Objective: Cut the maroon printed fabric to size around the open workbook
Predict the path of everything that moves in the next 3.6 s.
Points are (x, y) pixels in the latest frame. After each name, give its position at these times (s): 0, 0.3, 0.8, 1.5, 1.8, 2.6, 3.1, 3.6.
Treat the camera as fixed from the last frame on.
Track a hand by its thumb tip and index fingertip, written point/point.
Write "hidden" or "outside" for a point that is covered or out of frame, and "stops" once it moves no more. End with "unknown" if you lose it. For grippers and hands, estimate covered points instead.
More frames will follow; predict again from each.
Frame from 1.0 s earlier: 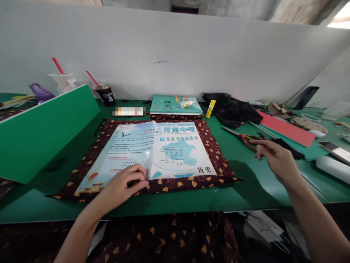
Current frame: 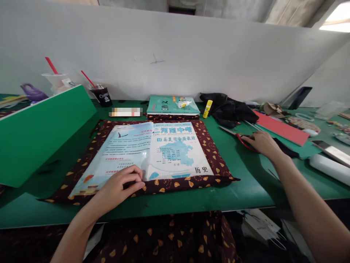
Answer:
red-handled scissors: (241, 138) (243, 138) (256, 161) (241, 175) (240, 175) (243, 177) (251, 174) (245, 178)
right hand: (243, 137)/(250, 141) (246, 140)/(249, 140) (259, 172)/(254, 159) (256, 197)/(239, 172) (254, 196)/(238, 176) (255, 195)/(242, 176) (267, 199)/(252, 171) (259, 199)/(243, 174)

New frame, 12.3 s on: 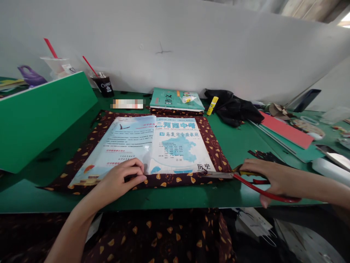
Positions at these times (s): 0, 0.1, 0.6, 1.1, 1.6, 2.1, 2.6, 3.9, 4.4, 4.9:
red-handled scissors: (236, 175) (234, 176) (230, 175) (231, 175) (232, 175) (233, 176) (233, 175) (223, 174) stops
right hand: (258, 203)/(239, 179) (256, 204)/(237, 180) (245, 200)/(233, 181) (242, 195)/(232, 181) (244, 193)/(239, 185) (244, 190)/(244, 186) (244, 190)/(242, 185) (238, 195)/(225, 178) (235, 190)/(228, 180) (236, 188)/(234, 181)

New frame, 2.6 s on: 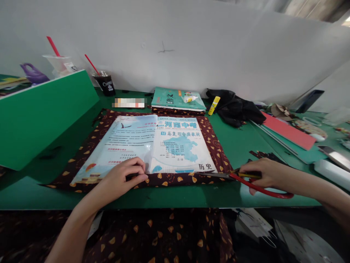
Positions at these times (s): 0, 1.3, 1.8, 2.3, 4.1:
red-handled scissors: (234, 175) (225, 174) (224, 174) (225, 174) (220, 174)
right hand: (245, 190)/(243, 185) (240, 195)/(226, 178) (236, 190)/(230, 180) (237, 188)/(235, 181) (237, 197)/(226, 179)

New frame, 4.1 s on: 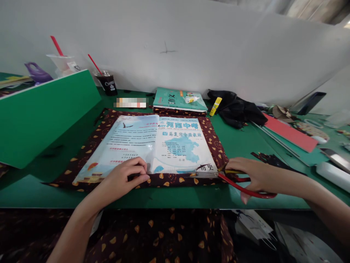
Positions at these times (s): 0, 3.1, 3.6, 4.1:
red-handled scissors: (221, 175) hidden (213, 174) (211, 174)

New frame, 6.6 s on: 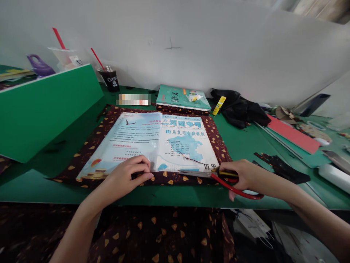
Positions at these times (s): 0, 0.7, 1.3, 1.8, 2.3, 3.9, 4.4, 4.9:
red-handled scissors: (215, 175) (219, 167) (233, 149) (240, 152) (265, 146) (234, 163) (249, 163) (225, 174)
right hand: (226, 196)/(222, 182) (221, 173)/(226, 174) (232, 153)/(237, 151) (241, 156)/(247, 155) (252, 149)/(253, 150) (232, 173)/(235, 166) (244, 172)/(249, 164) (228, 187)/(230, 176)

